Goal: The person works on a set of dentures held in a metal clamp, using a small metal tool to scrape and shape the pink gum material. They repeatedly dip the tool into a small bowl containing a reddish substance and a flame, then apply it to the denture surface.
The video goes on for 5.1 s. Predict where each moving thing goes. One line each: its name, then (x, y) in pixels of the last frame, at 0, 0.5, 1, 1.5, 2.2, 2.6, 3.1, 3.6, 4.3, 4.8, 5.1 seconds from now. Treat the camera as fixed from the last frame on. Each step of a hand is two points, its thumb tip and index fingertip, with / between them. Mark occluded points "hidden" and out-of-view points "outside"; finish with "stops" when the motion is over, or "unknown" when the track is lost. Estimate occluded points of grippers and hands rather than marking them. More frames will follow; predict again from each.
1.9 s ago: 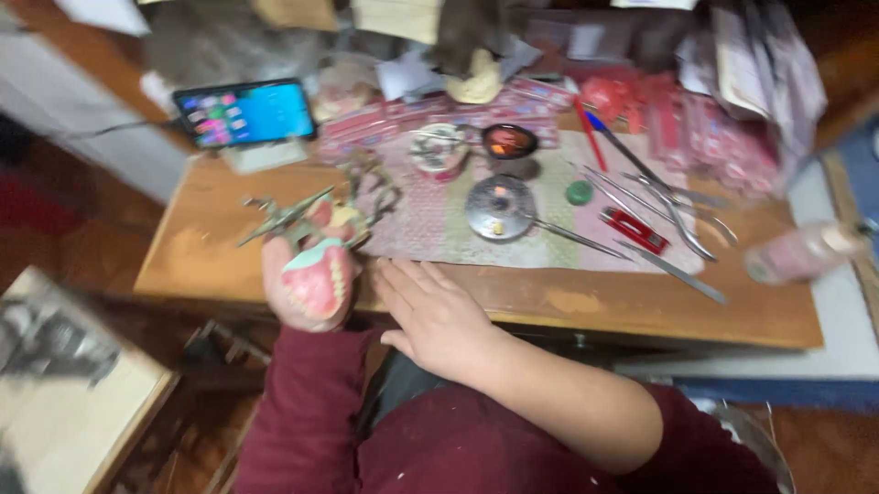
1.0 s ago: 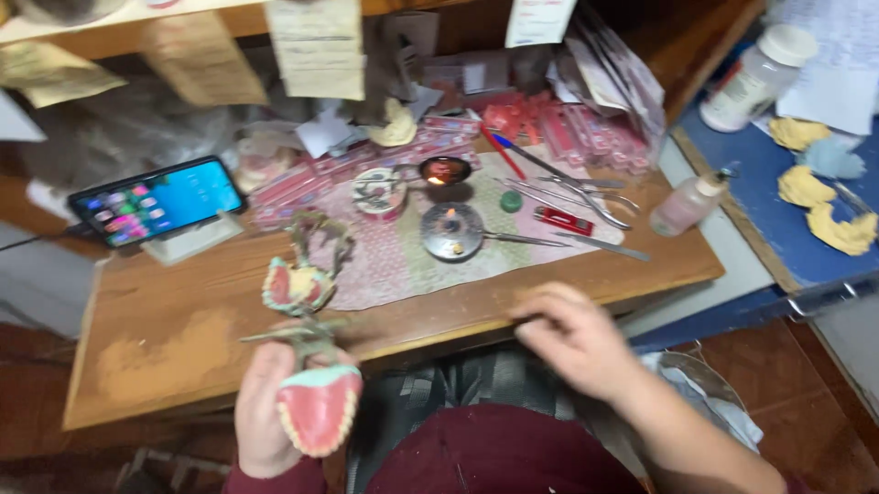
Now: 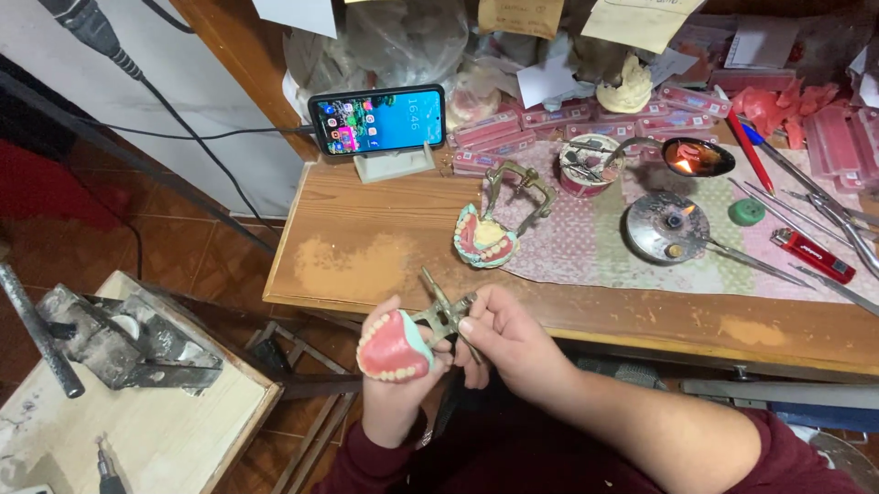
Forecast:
full pink denture on cross-shaped metal bracket: (412, 338) (371, 260) (372, 262) (385, 264) stops
partial denture on yellow cast in metal clamp: (494, 222) (508, 226) (545, 245) (600, 237) (585, 269) (590, 241) (629, 204) (616, 223) (624, 230) (606, 235) (606, 232)
thin metal wax spatula: (760, 266) (760, 266) (760, 266) (760, 266) (780, 259) (789, 256) (785, 229) (755, 229) (802, 181) (777, 210) (739, 244)
left hand: (445, 360)/(397, 302) (401, 281)/(350, 247) (384, 296)/(326, 248) (422, 304)/(366, 260) (585, 333)/(546, 226) (594, 300)/(554, 216) (638, 259)/(584, 163) (625, 276)/(573, 198) (626, 286)/(572, 208) (618, 283)/(563, 213) (618, 286)/(562, 209)
right hand: (467, 321)/(473, 323) (544, 206)/(530, 221) (558, 208)/(555, 225) (586, 197)/(565, 195) (775, 206)/(785, 202) (793, 275)/(785, 271) (754, 231)/(740, 218) (760, 227)/(732, 223) (800, 178)/(778, 178) (790, 211)/(767, 213) (734, 248)/(717, 243)

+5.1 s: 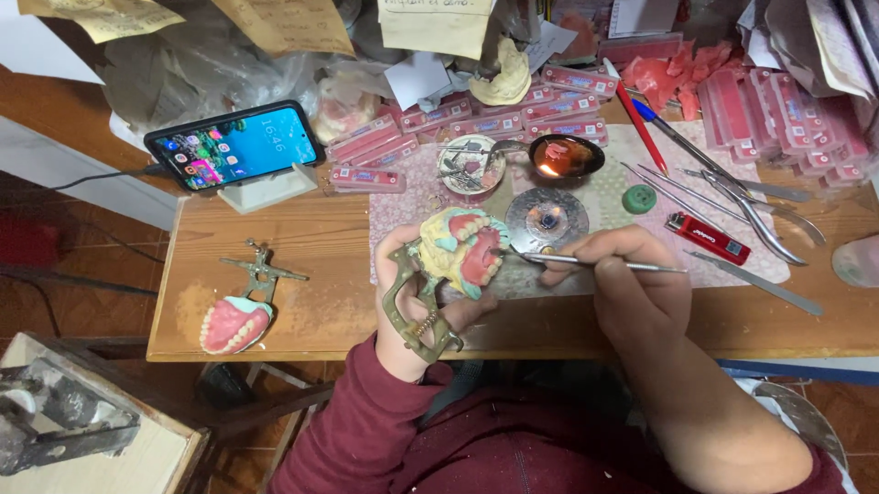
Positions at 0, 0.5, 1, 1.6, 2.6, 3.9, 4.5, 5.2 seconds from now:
thin metal wax spatula: (599, 262) (637, 232) (662, 181) (587, 260) (650, 210) (653, 185) (593, 256) (652, 216)
left hand: (495, 308)/(421, 229) (488, 307)/(421, 226) (488, 313)/(425, 224) (491, 315)/(439, 228) stops
right hand: (604, 260)/(587, 255) (649, 230)/(633, 236) (675, 171)/(650, 167) (606, 260)/(586, 261) (680, 201)/(648, 206) (676, 175)/(649, 180) (616, 254)/(597, 256) (675, 206)/(645, 213)

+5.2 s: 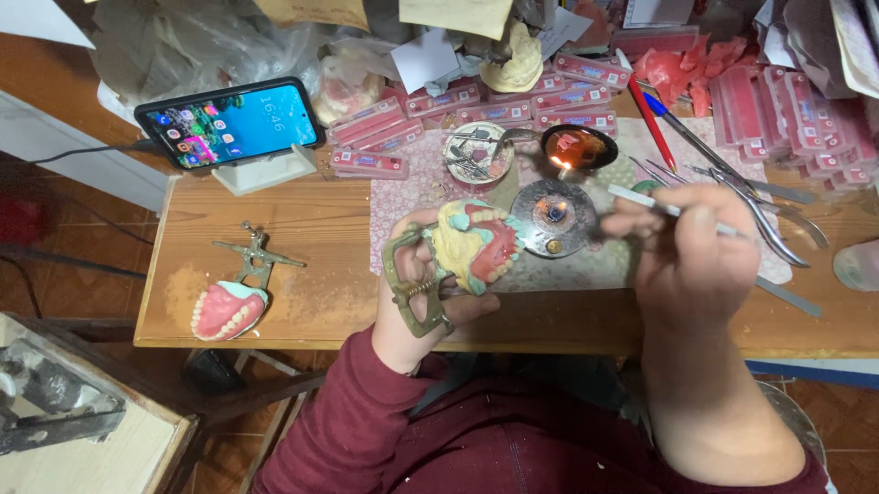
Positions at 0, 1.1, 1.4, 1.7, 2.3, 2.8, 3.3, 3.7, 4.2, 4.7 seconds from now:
thin metal wax spatula: (676, 211) (605, 267) (642, 245) (668, 190) (595, 270) (638, 241) (673, 191) (599, 262) (643, 236) (672, 204)
left hand: (496, 309)/(449, 214) (496, 306)/(441, 215) (499, 306)/(442, 216) (498, 301)/(438, 215) (497, 299)/(435, 214) stops
right hand: (696, 202)/(663, 209) (610, 264)/(580, 263) (658, 240)/(632, 243) (689, 179)/(656, 174) (607, 270)/(577, 267) (657, 242)/(624, 240) (689, 185)/(661, 174) (611, 261)/(580, 257) (657, 235)/(625, 232) (688, 194)/(654, 184)

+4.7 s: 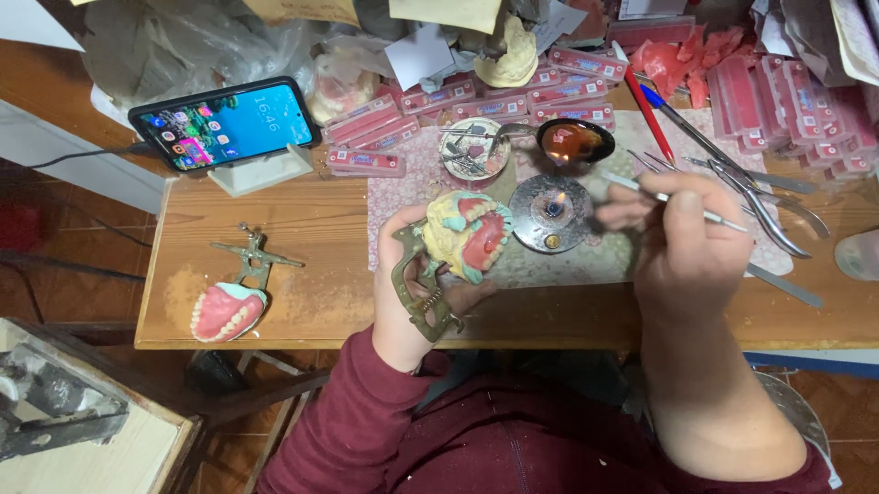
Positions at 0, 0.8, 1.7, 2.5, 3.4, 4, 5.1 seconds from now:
thin metal wax spatula: (670, 200) (573, 265) (664, 183) (586, 257) (564, 271) (654, 181) (552, 274)
right hand: (686, 190)/(652, 181) (581, 273)/(558, 257) (691, 175)/(654, 166) (595, 251)/(567, 252) (566, 278)/(549, 265) (669, 171)/(645, 171) (561, 284)/(543, 272)

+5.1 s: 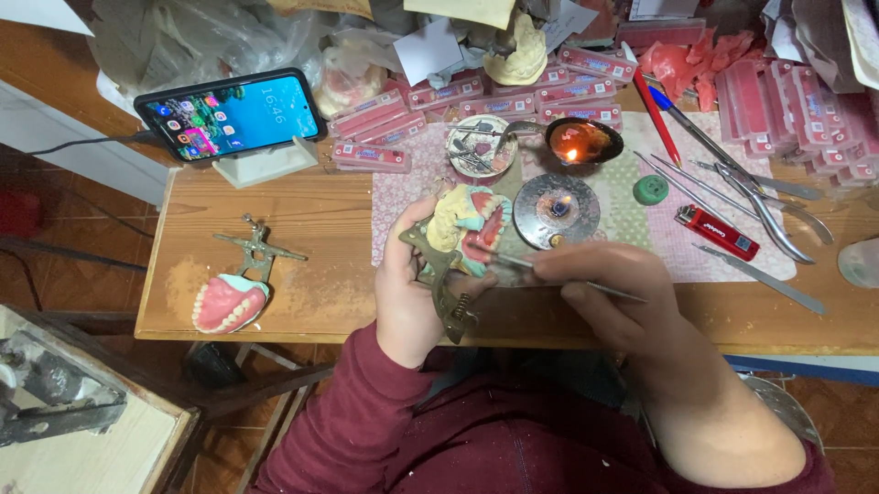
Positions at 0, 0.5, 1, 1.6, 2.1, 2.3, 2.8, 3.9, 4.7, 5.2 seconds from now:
thin metal wax spatula: (558, 273) (564, 277) (600, 266) (675, 209) (576, 270) (575, 273) (578, 280) (677, 181) (585, 259) (615, 256)
right hand: (566, 283)/(548, 271) (574, 286)/(553, 274) (596, 268)/(569, 254) (693, 199)/(656, 196) (581, 273)/(561, 264) (579, 277)/(559, 268) (585, 288)/(563, 276) (691, 171)/(663, 164) (595, 264)/(570, 253) (614, 252)/(588, 246)

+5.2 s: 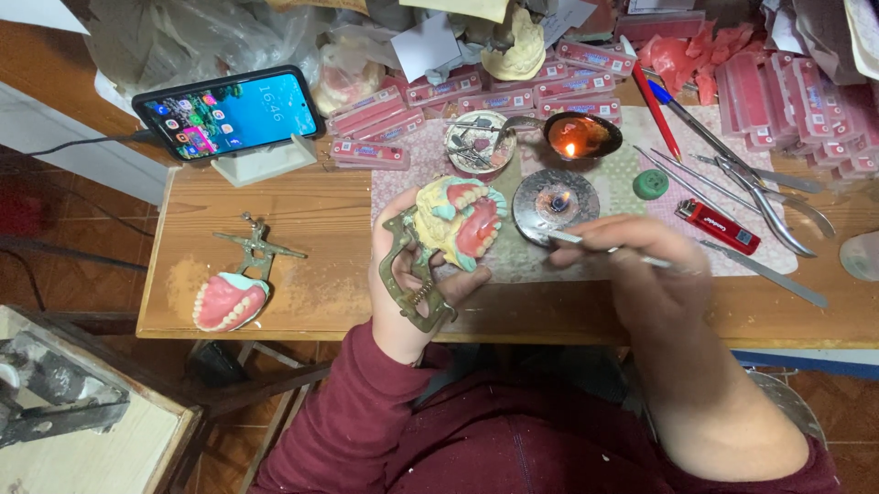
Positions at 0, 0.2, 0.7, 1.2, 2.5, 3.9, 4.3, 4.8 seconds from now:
thin metal wax spatula: (615, 251) (668, 180) (682, 192) (596, 231) (578, 249) (675, 203) (676, 185) (566, 276)
right hand: (615, 247)/(588, 241) (701, 177)/(667, 171) (703, 181)/(665, 182) (620, 230)/(595, 226) (599, 251)/(572, 245) (694, 196)/(660, 191) (704, 179)/(673, 176) (573, 288)/(559, 272)

